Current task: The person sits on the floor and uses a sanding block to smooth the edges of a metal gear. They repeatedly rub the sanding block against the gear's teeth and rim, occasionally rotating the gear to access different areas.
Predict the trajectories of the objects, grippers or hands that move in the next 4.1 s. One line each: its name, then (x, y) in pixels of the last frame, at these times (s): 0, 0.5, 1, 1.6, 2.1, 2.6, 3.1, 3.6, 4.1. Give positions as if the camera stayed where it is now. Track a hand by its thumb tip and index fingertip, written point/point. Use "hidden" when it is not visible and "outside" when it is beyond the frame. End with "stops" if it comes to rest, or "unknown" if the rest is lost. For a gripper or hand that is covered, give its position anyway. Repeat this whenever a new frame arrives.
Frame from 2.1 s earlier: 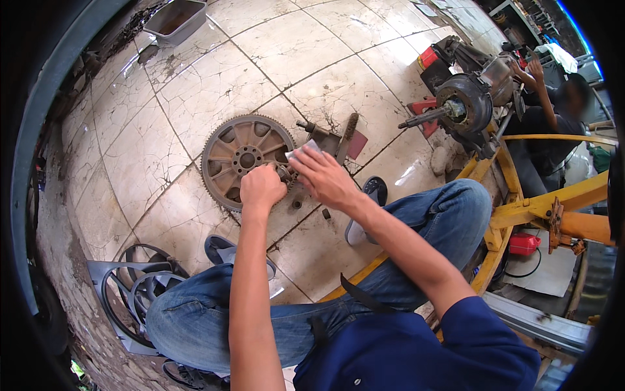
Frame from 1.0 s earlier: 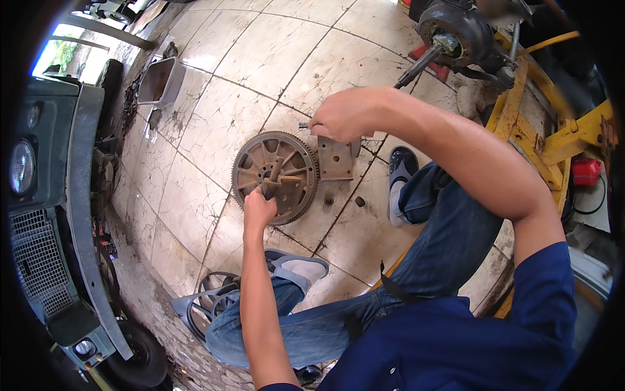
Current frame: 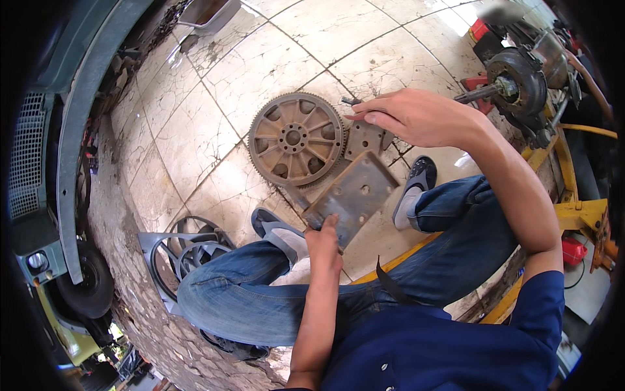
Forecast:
rusty metal bracket plate with pins: (350, 197) (294, 155) (283, 153) (289, 156) stops
reddish sandpaper piece: (353, 117) (371, 103) (377, 97) (379, 98) (374, 100) (378, 101) (357, 117) (363, 118) (363, 113)
dark rubber bushing: (342, 182) (342, 182) (342, 182) (342, 182) (342, 182) (345, 189) (294, 193) (304, 163) (248, 186)
left hand: (335, 214)/(328, 207) (276, 168)/(277, 165) (268, 164)/(271, 164) (277, 175)/(282, 185) (334, 194)/(328, 191) (341, 195)/(339, 185) (300, 187)/(288, 177) (286, 165)/(295, 154) (246, 183)/(245, 181)
right hand: (372, 113)/(363, 109) (379, 93)/(371, 101) (386, 88)/(378, 94) (386, 88)/(378, 93) (382, 93)/(374, 97) (387, 94)/(380, 95) (367, 106)/(360, 111) (373, 110)/(370, 117) (372, 105)/(368, 111)

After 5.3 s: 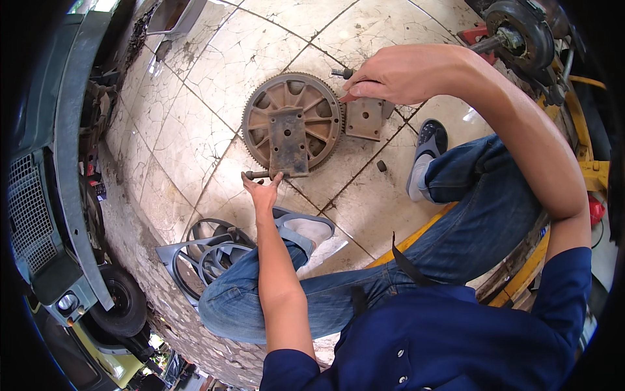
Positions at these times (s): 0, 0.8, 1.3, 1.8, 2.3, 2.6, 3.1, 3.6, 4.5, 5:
reddish sandpaper piece: (349, 98) (351, 97) (353, 97) (354, 94) (343, 176) (343, 187) stops
dark rubber bushing: (249, 176) (249, 175) (250, 173) (248, 173) (255, 186) (289, 185) (286, 193) (291, 192) (294, 197) (294, 190)
left hand: (280, 174)/(239, 172) (275, 173)/(243, 170) (276, 173)/(244, 168) (253, 171)/(247, 167) (266, 172)/(259, 173) (299, 177)/(289, 176) (290, 185)/(283, 186) (298, 182)/(294, 183) (304, 192)/(289, 191) (304, 186)/(291, 180)
right hand: (358, 87)/(354, 88) (357, 87)/(360, 88) (361, 87)/(356, 87) (361, 91)/(359, 94) (337, 177)/(344, 166) (328, 169)/(332, 146) (316, 172)/(322, 154) (314, 171)/(313, 148) (328, 169)/(318, 153) (332, 167)/(316, 149)

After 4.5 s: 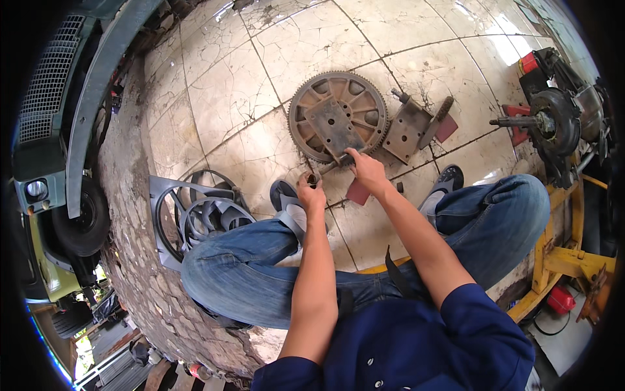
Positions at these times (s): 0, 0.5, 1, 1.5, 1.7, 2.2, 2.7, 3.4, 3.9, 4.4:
dark rubber bushing: (312, 179) (313, 174) (312, 175) (316, 173) (316, 174) (316, 175) (316, 174) (366, 219) (380, 213) hidden
dark rubber bushing: (399, 187) (399, 187) (399, 187) (399, 187) (399, 187) (399, 187) (399, 187) (381, 163) (381, 189) (343, 169)
left hand: (320, 181)/(307, 173) (322, 175)/(312, 165) (322, 175)/(310, 166) (322, 175)/(311, 168) (321, 174)/(310, 168) (321, 175)/(306, 170) (325, 174)/(310, 169) (331, 199)/(328, 199) (380, 214)/(373, 206) (341, 176)/(345, 167)
right hand: (352, 168)/(348, 150) (355, 168)/(348, 147) (351, 170)/(347, 146) (352, 161)/(346, 151) (351, 158)/(346, 150) (347, 166)/(345, 154) (347, 165)/(346, 154) (377, 165)/(381, 155) (379, 188)/(383, 183) (347, 172)/(343, 161)

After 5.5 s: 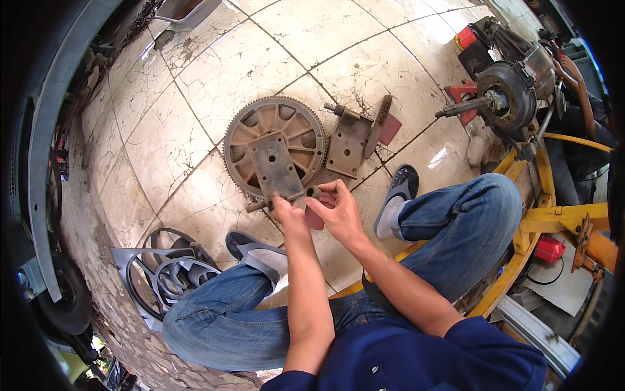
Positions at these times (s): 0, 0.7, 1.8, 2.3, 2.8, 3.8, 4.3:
rusty metal bracket plate with pins: (275, 169) (250, 229) (245, 268) (260, 269) (258, 266) (249, 263) (270, 269)
dark rubber bushing: (313, 193) (329, 175) (347, 203) (347, 191) stops
left hand: (274, 188)/(278, 190) (227, 229)/(211, 205) (269, 273)/(253, 246) (289, 266)/(268, 243) (281, 267)/(263, 242) (284, 270)/(264, 242) (296, 266)/(272, 241)
right hand: (306, 201)/(319, 190) (321, 204)/(324, 163) (332, 239)/(319, 191) (329, 221)/(321, 173) (331, 220)/(316, 176) (329, 228)/(320, 172) (323, 224)/(315, 179)

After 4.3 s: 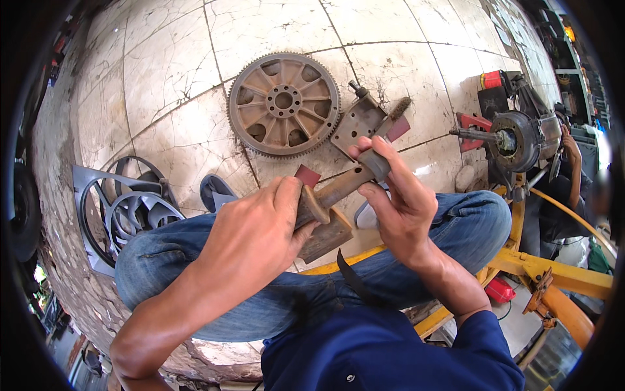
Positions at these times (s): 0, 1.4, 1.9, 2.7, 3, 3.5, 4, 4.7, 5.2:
rusty metal bracket plate with pins: (318, 217) (294, 209) (298, 205) (311, 192) (309, 183) (319, 192) (302, 172) stops
dark rubber bushing: (337, 193) (337, 193) (331, 190) (337, 153) (329, 153) (329, 166) (305, 169) (314, 170) (313, 171)
dark rubber bushing: (374, 164) (342, 169) (342, 169) hidden hidden hidden hidden (346, 173) (328, 145)
left hand: (306, 228)/(289, 192) (286, 216)/(270, 205) (292, 213)/(275, 200) (307, 205)/(295, 189) (305, 193)/(292, 178) (314, 198)/(302, 181) (298, 183)/(283, 169) (300, 189)/(288, 172) (307, 184)/(295, 169)
right hand: (353, 189)/(366, 138) (343, 191)/(351, 172) (329, 188)/(327, 182) (339, 144)/(329, 145) (324, 154)/(321, 148) (319, 167)/(322, 152) (329, 163)/(335, 149) (340, 175)/(351, 166) (322, 151)/(326, 138)

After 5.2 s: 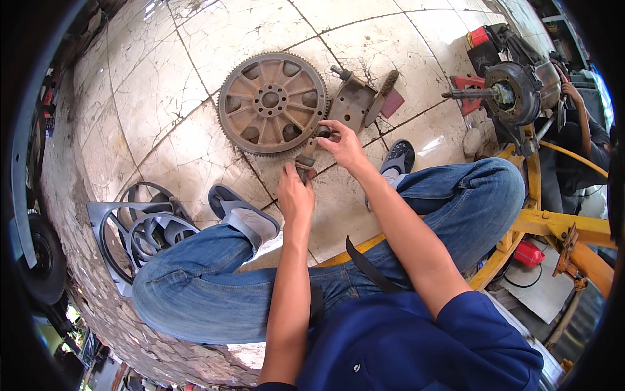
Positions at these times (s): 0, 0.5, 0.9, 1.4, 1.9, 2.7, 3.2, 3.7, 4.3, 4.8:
dark rubber bushing: (306, 160) (314, 161) (313, 161) (313, 163) (311, 162) (316, 161) (319, 165) (308, 160) stops
dark rubber bushing: (323, 133) (322, 136) (320, 136) (320, 139) (316, 139) (325, 142) (329, 145) (315, 137) (311, 141) (308, 144)
right hand: (318, 139)/(321, 126) (324, 139)/(319, 131) (319, 148)/(317, 131) (317, 148)/(317, 133) (314, 148)/(314, 134) (312, 110)/(303, 129) (303, 102)/(288, 124) (309, 138)/(310, 127) (309, 150)/(306, 135) (308, 154)/(304, 140)

